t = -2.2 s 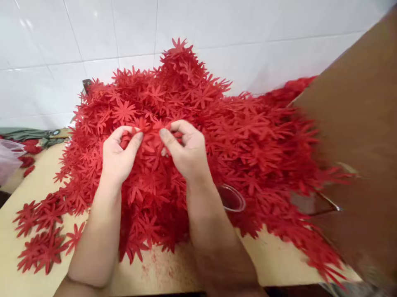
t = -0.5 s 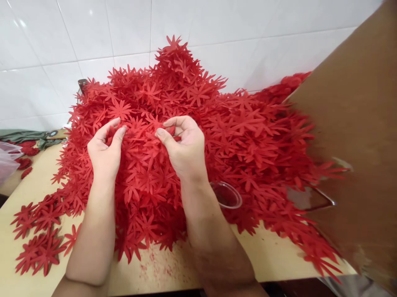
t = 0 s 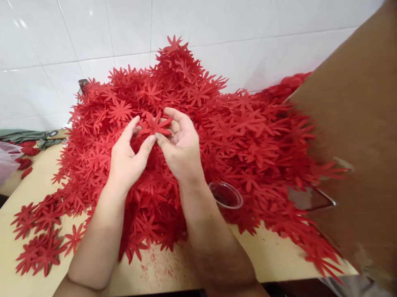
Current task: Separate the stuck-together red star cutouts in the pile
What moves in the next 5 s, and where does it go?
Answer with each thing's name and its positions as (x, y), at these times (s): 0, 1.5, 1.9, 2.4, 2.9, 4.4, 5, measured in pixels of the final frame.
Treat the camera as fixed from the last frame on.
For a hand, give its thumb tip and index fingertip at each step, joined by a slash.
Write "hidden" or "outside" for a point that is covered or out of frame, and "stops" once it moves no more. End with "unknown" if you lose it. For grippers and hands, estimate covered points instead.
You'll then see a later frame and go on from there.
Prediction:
stack of red star cutouts: (155, 126) (149, 127) (183, 120) (158, 131) (181, 128) (186, 123) (158, 132)
left hand: (155, 139)/(143, 118) (152, 133)/(141, 144) (148, 137)/(142, 134) (150, 134)/(136, 143) (130, 130)/(121, 142) (116, 122)/(111, 138) (153, 135)/(148, 124)
right hand: (154, 131)/(163, 112) (148, 134)/(152, 131) (182, 116)/(186, 119) (157, 131)/(157, 121) (166, 132)/(168, 127) (183, 122)/(188, 120) (157, 126)/(163, 140)

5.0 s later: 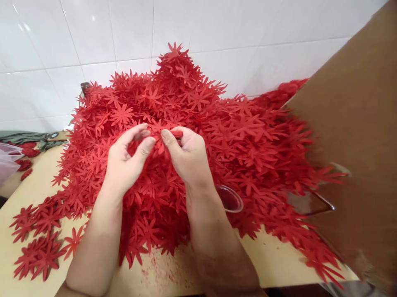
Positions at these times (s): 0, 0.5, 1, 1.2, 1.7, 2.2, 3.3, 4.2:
stack of red star cutouts: (160, 135) (154, 138) (155, 132) (162, 131) (134, 131) (140, 122) (159, 138) (171, 131)
left hand: (155, 138)/(149, 128) (153, 143)/(153, 136) (118, 130)/(114, 119) (163, 143)/(154, 130) (147, 133)/(137, 139) (145, 130)/(130, 129) (159, 149)/(154, 138) (134, 139)/(138, 126)
right hand: (158, 130)/(164, 143) (154, 131)/(155, 148) (154, 137)/(168, 151) (158, 130)/(170, 149) (162, 135)/(160, 140) (221, 196)/(220, 196) (160, 141)/(161, 136) (174, 125)/(178, 138)

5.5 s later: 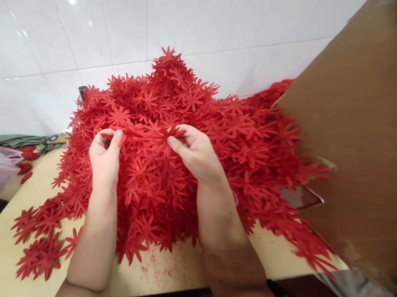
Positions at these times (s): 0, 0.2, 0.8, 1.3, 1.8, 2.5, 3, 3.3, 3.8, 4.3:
stack of red star cutouts: (171, 134) (134, 132) (144, 136) (117, 132) (170, 129) (121, 133) (156, 135) (153, 134) (130, 137) (160, 132)
left hand: (125, 130)/(114, 135) (135, 135)/(128, 135) (142, 139)/(135, 137) (125, 130)/(120, 129) unknown
right hand: (164, 138)/(167, 138) (165, 135)/(170, 142) (156, 135)/(156, 135) (175, 125)/(174, 127) (165, 128)/(172, 145) (148, 149)/(147, 140) (151, 136)/(157, 146) (152, 135)/(157, 150) (150, 144)/(150, 147) (154, 136)/(159, 144)

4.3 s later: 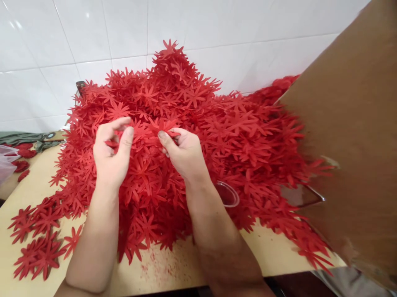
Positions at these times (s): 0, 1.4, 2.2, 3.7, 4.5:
stack of red star cutouts: (161, 130) (147, 137) (153, 133) (158, 131) (145, 134)
left hand: (134, 130)/(129, 121) (149, 137)/(147, 131) (138, 136)/(131, 126) (139, 132)/(141, 125) (137, 129)/(133, 137)
right hand: (155, 133)/(160, 141) (148, 144)/(143, 144) (155, 138)/(152, 142) (160, 133)/(162, 141) (149, 144)/(149, 146)

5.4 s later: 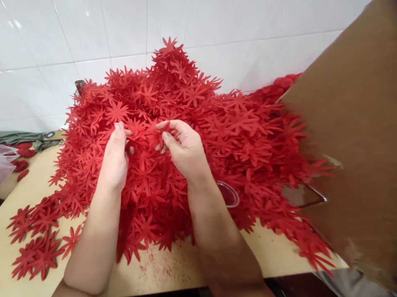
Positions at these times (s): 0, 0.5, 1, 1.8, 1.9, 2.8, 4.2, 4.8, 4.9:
stack of red star cutouts: (144, 132) (151, 130) (156, 131) (149, 133) (151, 133) (152, 134) (125, 132) (135, 132) (129, 130)
left hand: (117, 121)/(133, 128) (146, 131)/(142, 127) (153, 132)/(147, 131) (154, 134)/(143, 140) (150, 133)/(140, 139) (148, 136)/(143, 150) (130, 127)/(124, 139) (132, 134)/(132, 132) (130, 133)/(131, 132)
right hand: (159, 130)/(159, 130) (160, 129)/(159, 115) (156, 131)/(162, 148) (144, 145)/(143, 144) (147, 146)/(147, 145) (147, 140)/(147, 143) (208, 118)/(212, 118) (189, 122)/(186, 120) (185, 123)/(186, 116)

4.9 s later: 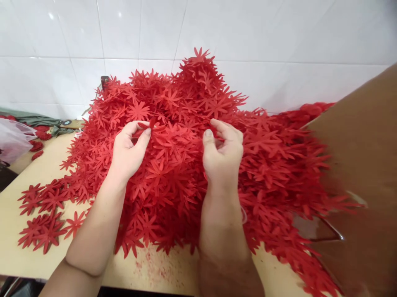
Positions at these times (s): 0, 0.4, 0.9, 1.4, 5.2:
stack of red star cutouts: (151, 127) (164, 142) (175, 148) (169, 141) hidden
left hand: (152, 130)/(153, 129) (170, 145)/(160, 158) (178, 148)/(169, 162) (155, 135)/(153, 149) (94, 161)/(93, 166)
right hand: (206, 130)/(208, 123) (171, 146)/(167, 136) (177, 151)/(177, 145) (200, 136)/(191, 136) (203, 142)/(189, 135)

